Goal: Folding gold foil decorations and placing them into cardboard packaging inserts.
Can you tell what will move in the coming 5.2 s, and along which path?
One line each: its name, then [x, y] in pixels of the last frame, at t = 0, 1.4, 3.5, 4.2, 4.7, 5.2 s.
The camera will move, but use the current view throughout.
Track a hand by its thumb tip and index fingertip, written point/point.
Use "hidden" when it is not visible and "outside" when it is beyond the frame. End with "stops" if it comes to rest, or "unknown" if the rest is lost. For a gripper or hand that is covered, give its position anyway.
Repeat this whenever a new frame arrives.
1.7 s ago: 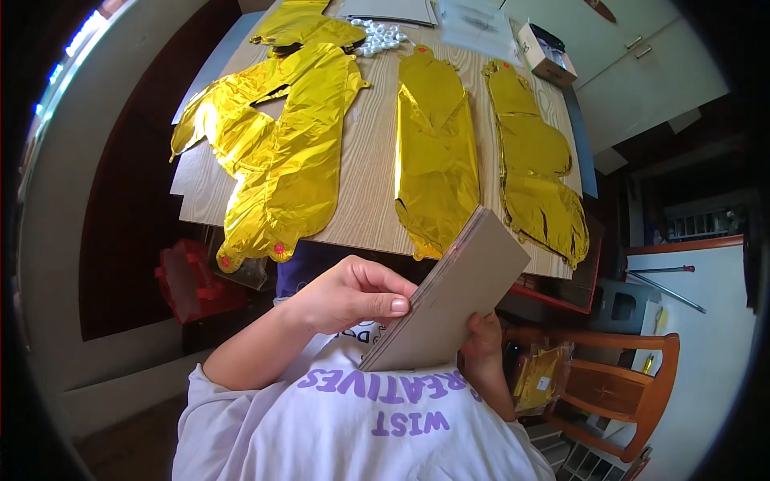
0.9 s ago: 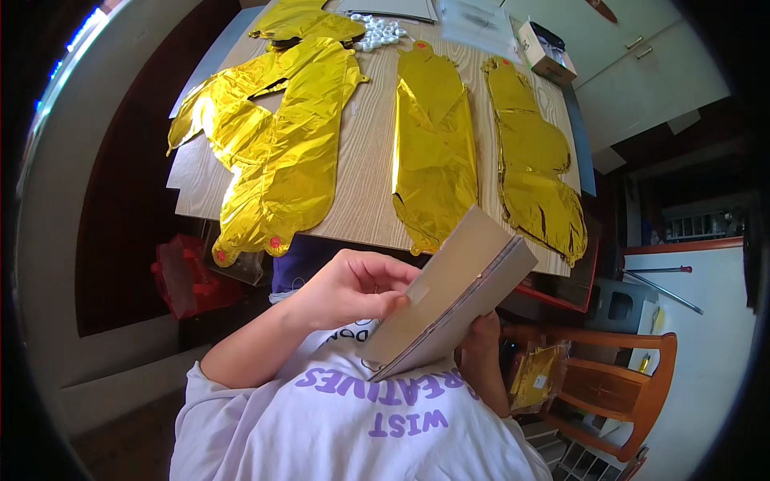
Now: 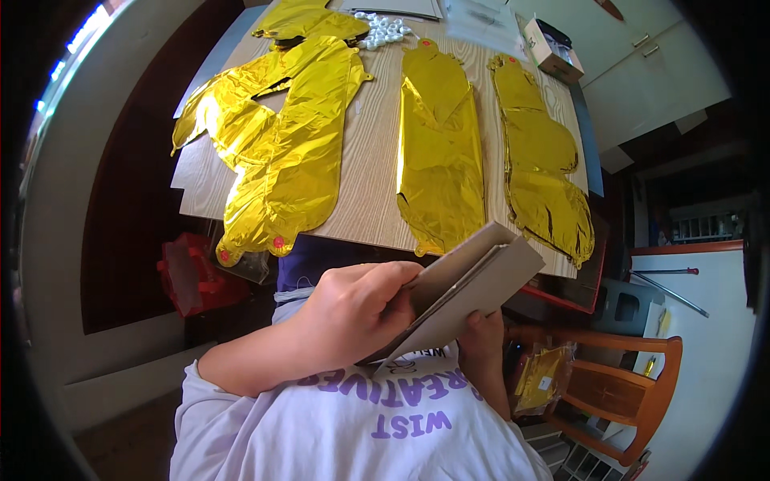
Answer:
bunch of grey cardboard inserts: [467, 298] [457, 271] [438, 280] [453, 262] [445, 229] [479, 149]
single grey cardboard insert: [443, 271] [370, 255] [378, 260] [383, 241] [382, 194] [428, 80]
left hand: [405, 296]/[421, 271] [358, 256]/[374, 235] [334, 275]/[353, 262] [203, 249]/[209, 241] [318, 248]/[329, 222] [414, 112]/[426, 108]
right hand: [474, 315]/[468, 280] [474, 310]/[481, 279] [470, 312]/[473, 281] [477, 298]/[481, 264] [471, 265]/[472, 239] [503, 192]/[496, 168]

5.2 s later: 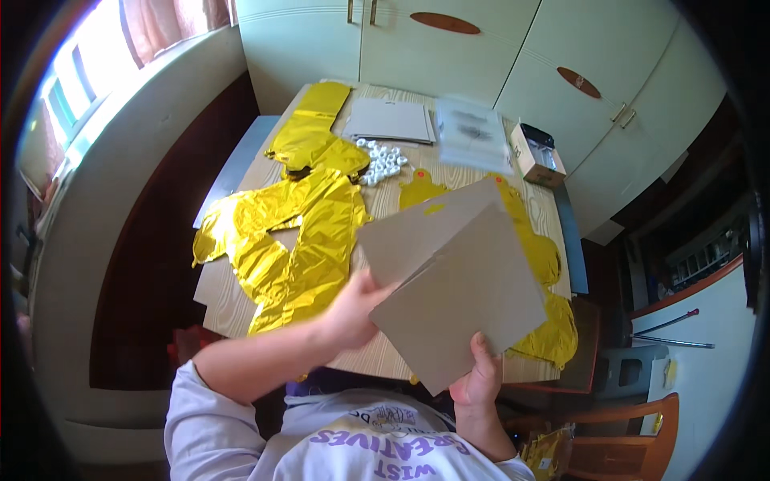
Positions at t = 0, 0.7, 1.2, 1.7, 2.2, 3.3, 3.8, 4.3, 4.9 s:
bunch of grey cardboard inserts: [463, 298] [495, 281] [493, 288] [472, 358] [455, 323] [438, 384] [427, 391] [406, 402] [431, 370]
single grey cardboard insert: [421, 234] [391, 114] stops
left hand: [408, 280]/[418, 271] [373, 109]/[370, 103] [447, 206]/[449, 209] [406, 356]/[410, 334] [399, 325]/[402, 310] [384, 365]/[389, 354] [369, 387]/[387, 377] [356, 410]/[364, 404] [297, 400]/[283, 378]
right hand: [481, 336]/[478, 310] [511, 316]/[511, 303] [504, 327]/[506, 307] [472, 381]/[479, 366] [467, 344]/[469, 333] [456, 410]/[452, 408] [455, 411]/[451, 397] [439, 413]/[435, 396] [459, 394]/[457, 377]

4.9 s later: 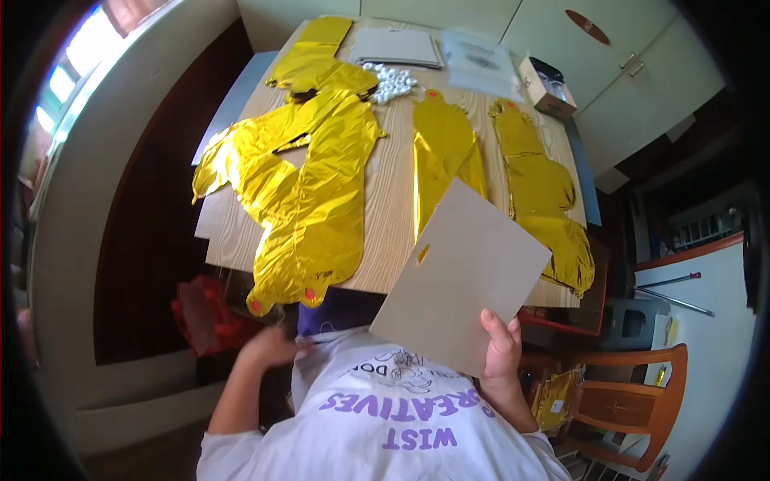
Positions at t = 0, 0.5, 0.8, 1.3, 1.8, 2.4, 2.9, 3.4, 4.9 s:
bunch of grey cardboard inserts: [460, 279] [449, 184] [424, 96] [396, 47] stops
FALL printed cardboard insert: hidden hidden hidden hidden hidden [468, 24] [515, 194] [457, 191] [455, 245]
long folded gold foil balloon: [446, 162] [446, 162] [446, 162] [446, 162] [446, 162] [446, 162] [446, 162] [446, 162] [457, 250]
left hand: [308, 337]/[292, 316] [399, 195]/[404, 174] [386, 107]/[369, 98] [437, 233]/[440, 208] [436, 237]/[439, 211] [432, 232]/[439, 200] [403, 218]/[414, 192] [408, 200]/[417, 179] [409, 256]/[424, 235]
right hand: [487, 310]/[484, 292] [526, 216]/[516, 191] [481, 113]/[472, 104] [428, 54]/[428, 55] [422, 66]/[420, 62] [484, 31]/[487, 33] [522, 230]/[521, 214] [454, 237]/[439, 238] [475, 350]/[473, 336]

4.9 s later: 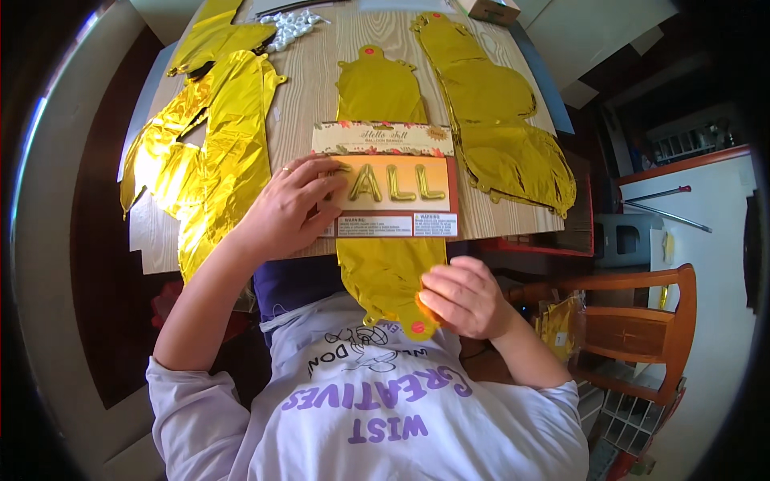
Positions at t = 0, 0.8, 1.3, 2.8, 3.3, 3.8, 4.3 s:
FALL printed cardboard insert: [385, 180] [386, 182] [387, 172] [380, 195] [464, 107] [399, 187] [387, 208]
long folded gold foil balloon: [387, 186] [390, 195] [390, 190] [378, 175] [414, 125] [387, 161] [371, 188]
left hand: [332, 207]/[343, 178] [339, 256]/[358, 220] [344, 245]/[353, 212] [349, 276]/[375, 241] [315, 225]/[318, 180] [357, 244]/[354, 199] [366, 307]/[391, 274]
right hand: [439, 304]/[429, 288] [453, 247]/[445, 221] [450, 243]/[444, 209] [420, 265]/[432, 227] [470, 218]/[469, 212] [435, 218]/[414, 200] [430, 252]/[404, 236]

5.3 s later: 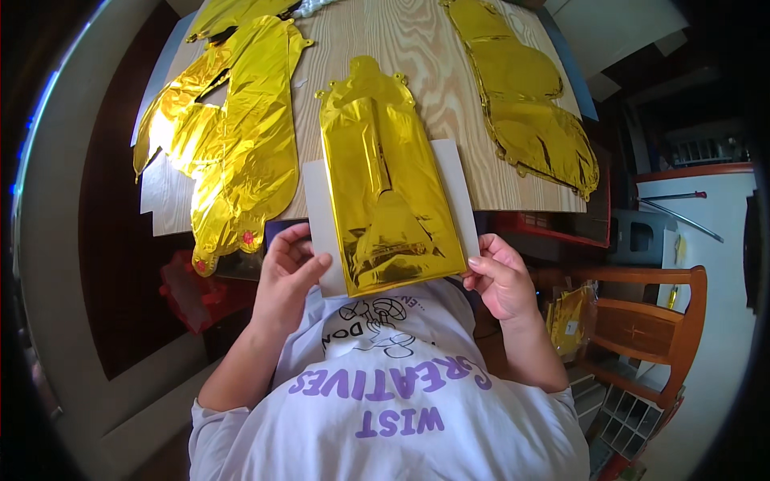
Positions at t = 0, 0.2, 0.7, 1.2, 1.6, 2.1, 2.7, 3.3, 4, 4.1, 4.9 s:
FALL printed cardboard insert: [391, 218] [390, 246] [416, 203] [424, 156] [414, 154] [414, 163] [414, 162] [447, 21] [408, 138] stops
long folded gold foil balloon: [385, 186] [384, 214] [422, 178] [426, 137] [413, 131] [415, 137] [414, 135] [443, 16] [404, 113] [409, 106] [409, 106]
left hand: [324, 257]/[310, 229] [344, 286]/[330, 248] [345, 251]/[319, 187] [381, 207]/[399, 169] [379, 217]/[389, 173] [377, 228]/[382, 184] [367, 217]/[378, 184] [343, 59]/[371, 26] [361, 208]/[365, 171] [362, 201]/[370, 165] [439, 173]/[462, 135]
right hand: [475, 255]/[472, 248] [478, 276]/[472, 271] [491, 264]/[479, 249] [484, 192]/[499, 183] [462, 216]/[463, 180] [463, 223]/[460, 191] [472, 211]/[463, 188] [538, 97]/[534, 68] [431, 227]/[446, 166] [390, 243]/[388, 182] [390, 245]/[381, 191]

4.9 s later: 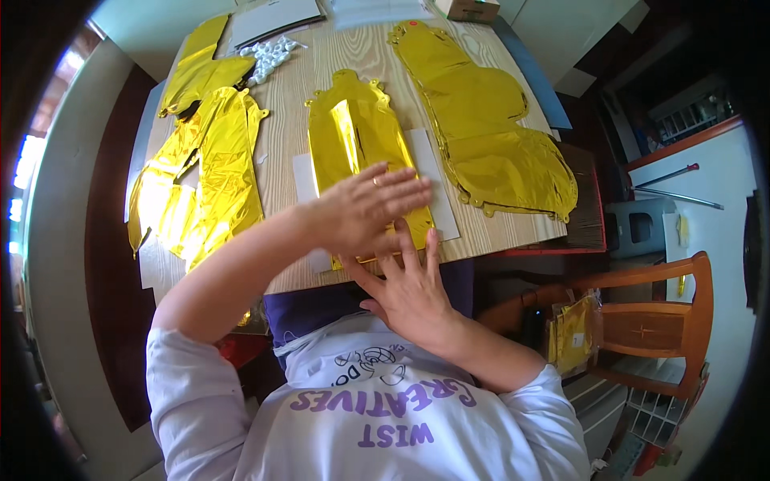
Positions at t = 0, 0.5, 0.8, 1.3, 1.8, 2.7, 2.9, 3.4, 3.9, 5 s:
FALL printed cardboard insert: [373, 197] [373, 197] [373, 197] [375, 202] [488, 97] [376, 254] [376, 254] [376, 254] [380, 252] [376, 344]
long folded gold foil balloon: [365, 168] [365, 168] [365, 168] [365, 168] [363, 184] [371, 196] [369, 192] [366, 193] [378, 205] [378, 299]
left hand: [401, 231]/[420, 186] [396, 204]/[381, 147] [385, 228]/[364, 175] [412, 276]/[394, 205] [393, 274]/[397, 220] [364, 280]/[362, 229] [356, 277]/[351, 225] [348, 283]/[348, 227] [343, 291]/[352, 235] [335, 327]/[325, 296]
right hand: [367, 304]/[347, 258] [374, 300]/[355, 250] [406, 230]/[399, 206] [427, 183]/[439, 187] [552, 103]/[552, 109] [411, 255]/[419, 213] [388, 264]/[387, 211] unknown

